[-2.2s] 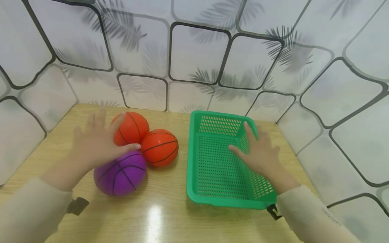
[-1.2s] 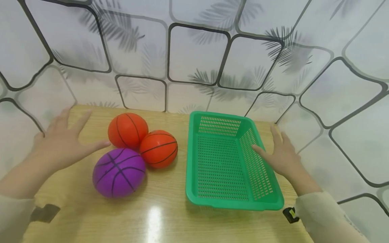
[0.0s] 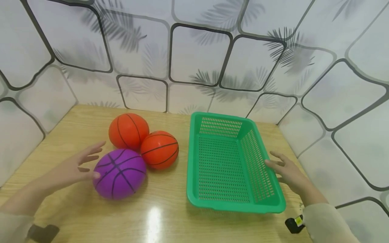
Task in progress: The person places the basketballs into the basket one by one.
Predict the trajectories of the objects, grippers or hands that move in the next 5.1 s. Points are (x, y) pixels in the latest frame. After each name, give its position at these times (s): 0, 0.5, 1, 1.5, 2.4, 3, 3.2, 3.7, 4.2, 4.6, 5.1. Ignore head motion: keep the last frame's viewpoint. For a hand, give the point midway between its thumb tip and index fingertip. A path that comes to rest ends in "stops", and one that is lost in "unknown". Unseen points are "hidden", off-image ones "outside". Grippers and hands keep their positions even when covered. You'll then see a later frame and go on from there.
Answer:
purple basketball: (120, 173) (120, 173) (120, 174) (113, 165) (132, 127) (166, 108) (177, 105) (205, 102) (228, 109) (240, 117) (239, 128)
left hand: (103, 158) (111, 165) (113, 166) (105, 156) (124, 119) (158, 100) (170, 96) (199, 93) (223, 101) (235, 109) (236, 121)

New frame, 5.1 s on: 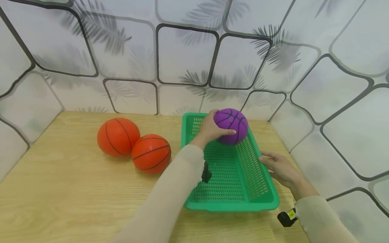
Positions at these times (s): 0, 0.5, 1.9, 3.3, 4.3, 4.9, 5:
purple basketball: (230, 127) (228, 133) (225, 138) stops
left hand: (226, 120) (224, 126) (228, 112) (173, 109) (118, 126) (113, 133) (112, 132)

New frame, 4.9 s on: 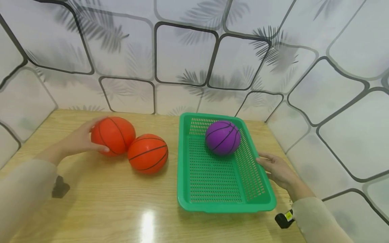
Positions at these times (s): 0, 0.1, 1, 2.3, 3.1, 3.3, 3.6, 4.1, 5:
larger orange basketball: (113, 136) (113, 136) (107, 123) (181, 110) (226, 138) (234, 147) (238, 161) (234, 176) (233, 177)
left hand: (109, 132) (108, 132) (101, 116) (176, 103) (222, 130) (230, 141) (236, 154) (234, 169) (230, 168)

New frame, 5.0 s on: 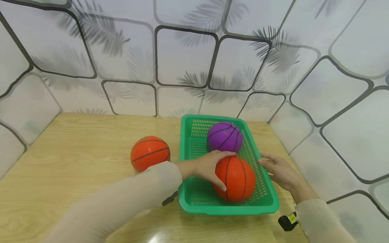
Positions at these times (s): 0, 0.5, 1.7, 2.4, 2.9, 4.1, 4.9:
smaller orange basketball: (150, 153) (150, 153) (150, 153) (150, 153) (149, 158) (163, 138) (200, 136)
left hand: (231, 170) (223, 149) (169, 129) (150, 146) (149, 153) (161, 128) (198, 129)

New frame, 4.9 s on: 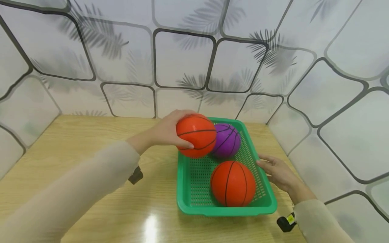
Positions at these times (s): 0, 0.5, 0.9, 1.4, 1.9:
smaller orange basketball: (196, 136) (204, 144) (205, 150) (205, 154) (204, 156)
left hand: (196, 130) (204, 139) (207, 147) (206, 151) (202, 154)

